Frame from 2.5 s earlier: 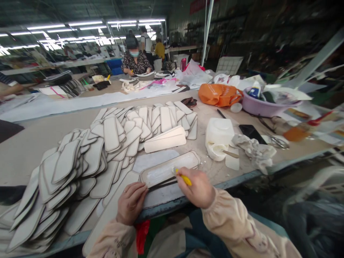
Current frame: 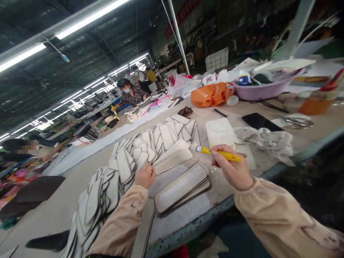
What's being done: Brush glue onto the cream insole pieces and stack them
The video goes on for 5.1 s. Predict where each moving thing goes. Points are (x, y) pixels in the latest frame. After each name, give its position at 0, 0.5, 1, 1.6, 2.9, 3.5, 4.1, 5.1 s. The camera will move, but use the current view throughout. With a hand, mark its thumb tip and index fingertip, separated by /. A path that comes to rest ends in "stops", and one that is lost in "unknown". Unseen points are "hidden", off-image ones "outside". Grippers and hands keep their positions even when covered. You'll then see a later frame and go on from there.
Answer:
yellow glue brush: (216, 153) (206, 148) (201, 161) (199, 165) (189, 171) (197, 174) (197, 173) (208, 166)
dark-edged insole piece: (181, 186) (181, 186) hidden hidden hidden hidden hidden (178, 193)
cream insole strip: (171, 155) (171, 177) (178, 187) (179, 186) (172, 191) (175, 189) (177, 188) (178, 193)
left hand: (153, 169)/(153, 171) (145, 191)/(146, 190) (158, 196)/(156, 197) (151, 200)/(152, 197) (160, 216)/(163, 208) (160, 216)/(163, 208) (155, 203)/(152, 196) (146, 207)/(147, 202)
right hand: (214, 152)/(211, 152) (197, 164)/(202, 154) (195, 168)/(198, 163) (195, 171)/(196, 166) (187, 183)/(187, 182) (192, 189)/(194, 181) (193, 188)/(196, 182) (199, 172)/(206, 171)

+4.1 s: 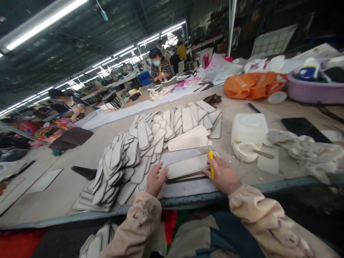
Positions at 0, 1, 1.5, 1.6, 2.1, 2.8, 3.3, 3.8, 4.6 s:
yellow glue brush: (211, 160) (229, 154) (214, 152) (217, 151) (222, 154) (191, 161) (219, 163) (181, 181) (216, 158)
dark-edged insole piece: hidden (189, 168) (172, 154) (158, 146) (134, 135) stops
cream insole strip: (188, 166) (188, 167) (172, 154) (158, 145) (134, 135) stops
left hand: (166, 171)/(164, 165) (161, 170)/(162, 167) (144, 160)/(145, 159) (133, 149)/(133, 149) (152, 159)/(152, 155) (173, 180)/(174, 176) stops
right hand: (203, 170)/(207, 166) (218, 157)/(225, 158) (208, 158)/(213, 155) (209, 156)/(214, 154) (220, 153)/(216, 152) (190, 157)/(190, 166) (215, 163)/(215, 161) (178, 181)/(179, 183) (214, 154)/(213, 160)

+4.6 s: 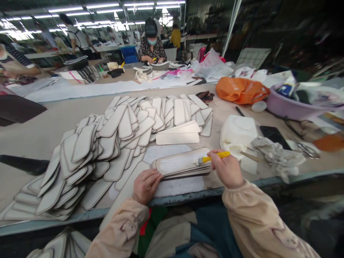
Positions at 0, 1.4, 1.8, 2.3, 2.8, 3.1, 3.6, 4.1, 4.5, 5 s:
yellow glue brush: (212, 158) (181, 170) (210, 162) (206, 159) (186, 181) (199, 165) (235, 156) (249, 149) (243, 148) (239, 149)
cream insole strip: hidden hidden hidden hidden hidden hidden (202, 132) (189, 133) stops
left hand: (160, 177)/(161, 175) (159, 178)/(162, 176) (160, 178)/(163, 176) (160, 178)/(162, 177) (160, 178)/(162, 177) (160, 178)/(163, 177) (154, 152)/(152, 149) (159, 138)/(156, 138) (157, 139)/(154, 140) (158, 140)/(156, 141)
right hand: (211, 153)/(208, 159) (183, 167)/(179, 170) (207, 157)/(205, 166) (207, 156)/(202, 160) (186, 182)/(186, 182) (198, 168)/(196, 168) (231, 157)/(226, 150) (244, 149)/(240, 144) (240, 149)/(236, 145) (234, 149)/(230, 145)

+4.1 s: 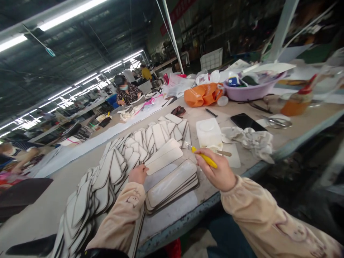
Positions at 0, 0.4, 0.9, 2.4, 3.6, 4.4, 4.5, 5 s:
yellow glue brush: (202, 156) (198, 156) (197, 158) (214, 162) (192, 151) stops
cream insole strip: (162, 157) (160, 158) (158, 157) hidden (164, 188) (163, 184) (162, 184) (166, 182)
pair of cream insole strips: (164, 158) (163, 159) (162, 158) (148, 163) stops
left hand: (147, 168)/(145, 169) (145, 170)/(143, 172) (145, 171)/(144, 173) (118, 157)/(116, 159) (147, 193)/(145, 192) (142, 200)/(142, 195) (141, 205)/(142, 199) (151, 208)/(150, 201)
right hand: (197, 158)/(195, 154) (196, 159)/(194, 155) (192, 160)/(191, 157) (208, 170)/(201, 164) (189, 164)/(187, 156) stops

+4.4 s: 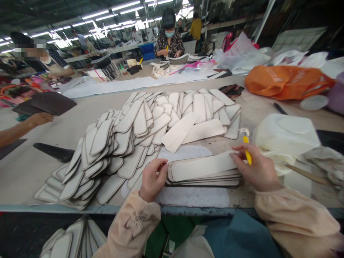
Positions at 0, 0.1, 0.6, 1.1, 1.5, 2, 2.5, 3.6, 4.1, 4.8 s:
yellow glue brush: (247, 148) (247, 148) (251, 149) (252, 150) (253, 151) (255, 153) (255, 154) (256, 154) (243, 156) (209, 167)
left hand: (166, 167)/(168, 163) (165, 172)/(168, 167) (174, 180)/(177, 173) (174, 178)/(177, 177) (175, 179)/(179, 173) (175, 179)/(180, 176) (176, 178)/(181, 176) (175, 178)/(179, 177) (167, 173)/(165, 163) (171, 173)/(167, 165)
right hand: (232, 155)/(235, 148) (233, 155)/(235, 148) (238, 156)/(239, 150) (241, 158)/(240, 151) (240, 158)/(240, 151) (242, 159)/(242, 152) (243, 160)/(241, 153) (240, 161)/(244, 155) (230, 163)/(232, 156) (206, 191)/(206, 179)

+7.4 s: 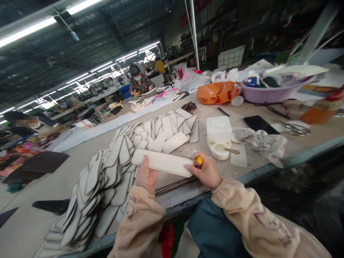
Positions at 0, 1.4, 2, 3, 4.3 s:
yellow glue brush: (198, 159) (199, 159) (202, 157) (202, 157) (178, 167)
dark-edged insole piece: (162, 163) (165, 168) (171, 171) (108, 153) (97, 158)
cream insole strip: (162, 163) (165, 168) (170, 171) (109, 153) (97, 158)
left hand: (147, 156)/(149, 152) (159, 162)/(159, 159) (142, 166)/(144, 166) (117, 162)/(111, 161) (154, 195)/(154, 192)
right hand: (186, 166)/(194, 161) (189, 166)/(195, 164) (191, 165)/(198, 160) (194, 165)/(198, 163) (174, 163)/(178, 169)

